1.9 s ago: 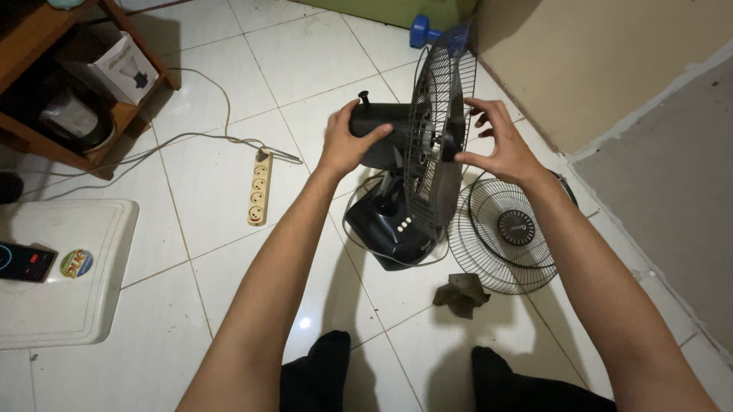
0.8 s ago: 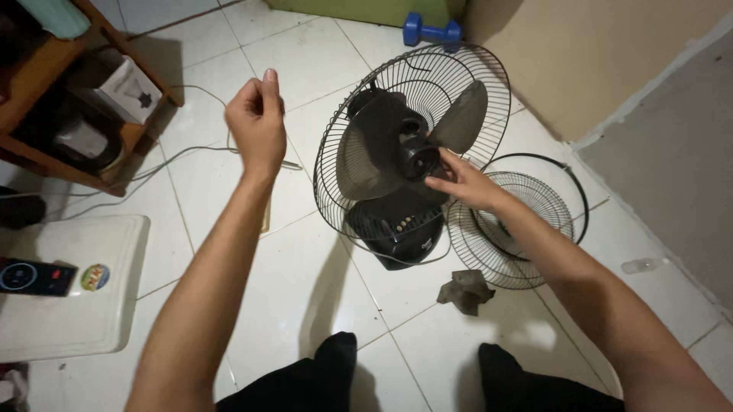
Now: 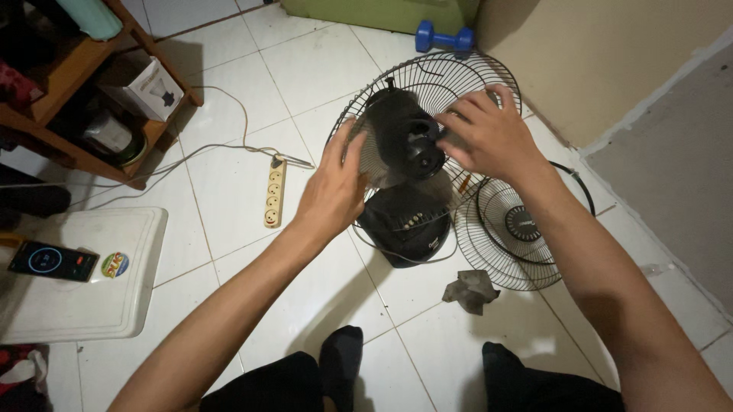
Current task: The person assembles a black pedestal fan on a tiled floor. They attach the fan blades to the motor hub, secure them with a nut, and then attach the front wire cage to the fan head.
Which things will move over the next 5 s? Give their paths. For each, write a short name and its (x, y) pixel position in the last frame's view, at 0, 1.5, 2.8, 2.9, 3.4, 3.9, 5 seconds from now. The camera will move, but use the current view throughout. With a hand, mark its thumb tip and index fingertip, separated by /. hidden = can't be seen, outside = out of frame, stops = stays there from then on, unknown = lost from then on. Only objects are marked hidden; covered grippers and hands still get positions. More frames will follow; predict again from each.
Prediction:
left hand: (363, 181)/(359, 137) (383, 161)/(375, 148) (379, 163)/(388, 151) (379, 161)/(387, 148) (393, 142)/(384, 113) (393, 136)/(378, 103) (400, 136)/(384, 114)
right hand: (441, 143)/(440, 118) (437, 167)/(430, 156) (436, 170)/(433, 155) (436, 171)/(432, 163) (440, 168)/(435, 162) (433, 176)/(425, 164) (436, 178)/(425, 168)

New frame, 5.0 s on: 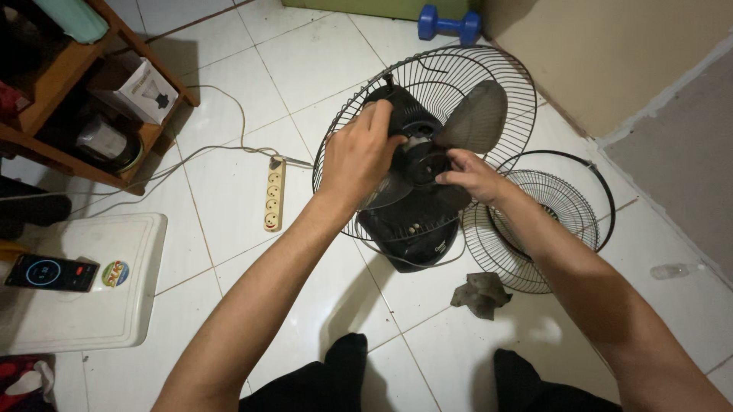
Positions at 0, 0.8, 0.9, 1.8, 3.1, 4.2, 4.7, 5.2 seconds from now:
dark three-blade fan propeller: (428, 165) (430, 166) (430, 167) (429, 168) (429, 167) (409, 166) stops
left hand: (401, 139)/(383, 117) (406, 141)/(397, 117) (406, 142)/(398, 117) (405, 141)/(395, 118) (362, 83)/(392, 92) (500, 194)/(491, 197) (507, 242)/(511, 214) (469, 214)/(466, 194)
right hand: (442, 179)/(431, 168) (446, 179)/(427, 169) (444, 179)/(424, 169) (443, 177)/(428, 172) (434, 169)/(428, 168) (550, 181)/(550, 186) (577, 202)/(577, 194) (552, 222)/(554, 211)

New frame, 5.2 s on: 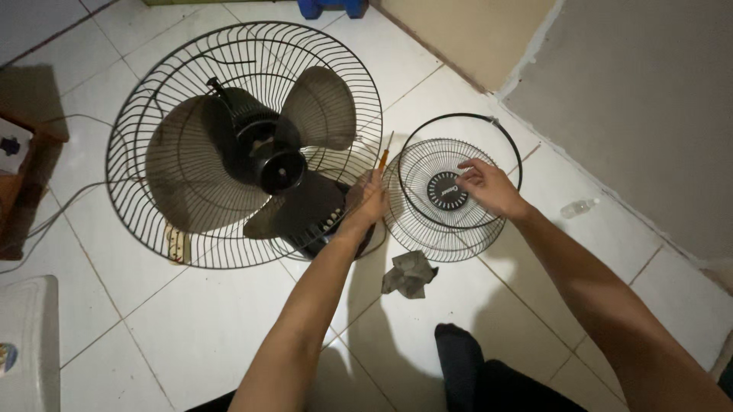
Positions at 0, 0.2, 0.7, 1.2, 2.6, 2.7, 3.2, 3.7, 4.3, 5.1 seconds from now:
translucent round blade nut: hidden hidden hidden (417, 178) (452, 154) (452, 152) (413, 158) (344, 167) (330, 149) (336, 117)
left hand: (386, 191)/(379, 172) (379, 192)/(376, 179) (377, 174)/(375, 179) (417, 184)/(409, 174) (451, 171)/(449, 130) (452, 167)/(450, 123) (394, 155)/(394, 145) (321, 169)/(321, 156) (306, 148)/(307, 135) (216, 109)/(166, 74)
right hand: (457, 181)/(459, 168) (459, 182)/(462, 170) (473, 181)/(474, 167) (485, 212)/(499, 174) (468, 149)/(462, 153) (471, 150)/(466, 151) (438, 146)/(435, 150) (376, 154)/(366, 162) (352, 135)/(328, 138) (355, 119)/(342, 110)

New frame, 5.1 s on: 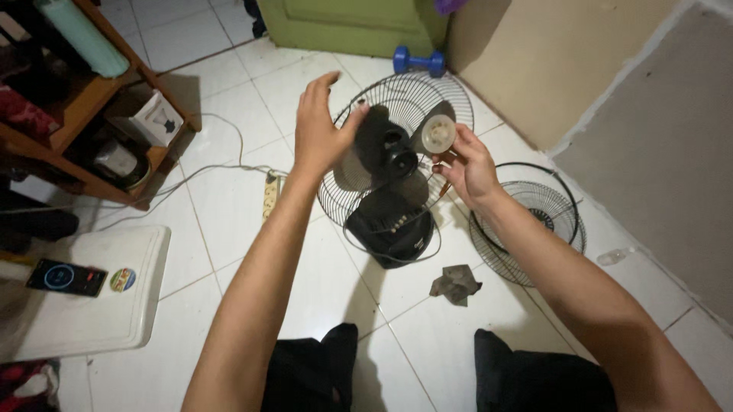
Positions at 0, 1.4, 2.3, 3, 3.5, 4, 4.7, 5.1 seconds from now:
black fan with rear wire cage: (387, 166) (369, 171) (381, 166) stops
dark three-blade fan propeller: (399, 159) (377, 160) (388, 157) stops
translucent round blade nut: (439, 134) (415, 161) (407, 161) stops
left hand: (363, 106)/(337, 75) (349, 111)/(339, 102) (359, 120)/(346, 97) (354, 126)/(344, 97) stops
right hand: (456, 137)/(444, 130) (420, 170)/(421, 153) (411, 174)/(413, 155) (406, 173)/(407, 156) (405, 174)/(407, 153) (404, 161)/(416, 162) (401, 166)/(417, 159) (406, 174)/(405, 156)

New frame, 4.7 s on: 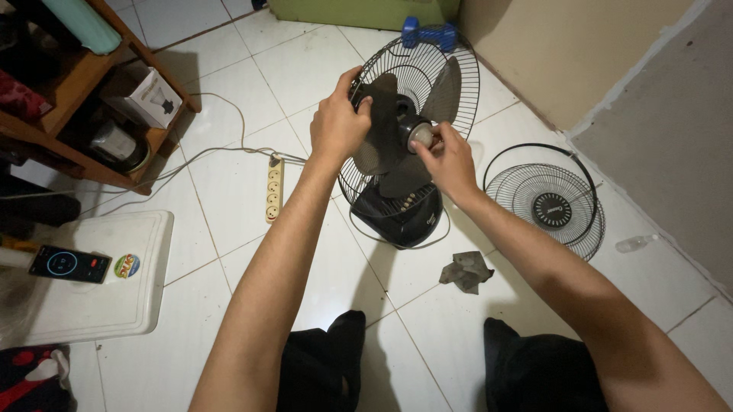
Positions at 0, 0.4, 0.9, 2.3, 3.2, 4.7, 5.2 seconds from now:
right hand: (414, 145)/(432, 137) (420, 154)/(420, 134) (433, 127)/(449, 129) (432, 130)/(423, 147) (427, 129)/(445, 129) (415, 137)/(430, 139) (432, 129)/(444, 132)

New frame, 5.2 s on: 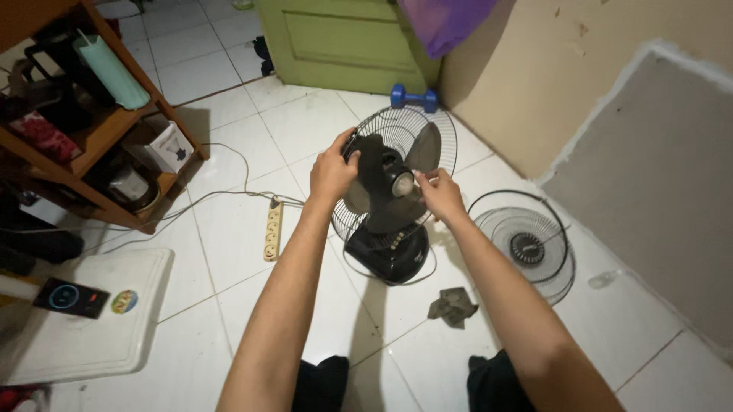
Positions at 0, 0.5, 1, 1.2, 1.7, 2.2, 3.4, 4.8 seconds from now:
black fan with rear wire cage: (387, 189) (388, 188) (388, 188) (388, 188) (390, 187) (389, 187) (398, 182) (403, 181)
dark three-blade fan propeller: (396, 181) (398, 179) (398, 178) (398, 177) (400, 177) (398, 175) (408, 170) (412, 171)
translucent round blade nut: (403, 183) (404, 182) (405, 181) (406, 181) (407, 180) (406, 179) (417, 174) (419, 174)
left hand: (358, 153)/(352, 127) (362, 151)/(356, 123) (361, 153)/(355, 126) (361, 152)/(356, 126) (362, 152)/(356, 126) (362, 150)/(355, 127) (371, 145)/(363, 125) (386, 124)/(371, 121)
right hand: (418, 176)/(429, 179) (408, 179)/(413, 186) (410, 179)/(419, 186) (408, 176)/(412, 188) (409, 180)/(423, 170) (404, 180)/(415, 180) (412, 185)/(420, 165) (416, 185)/(422, 165)

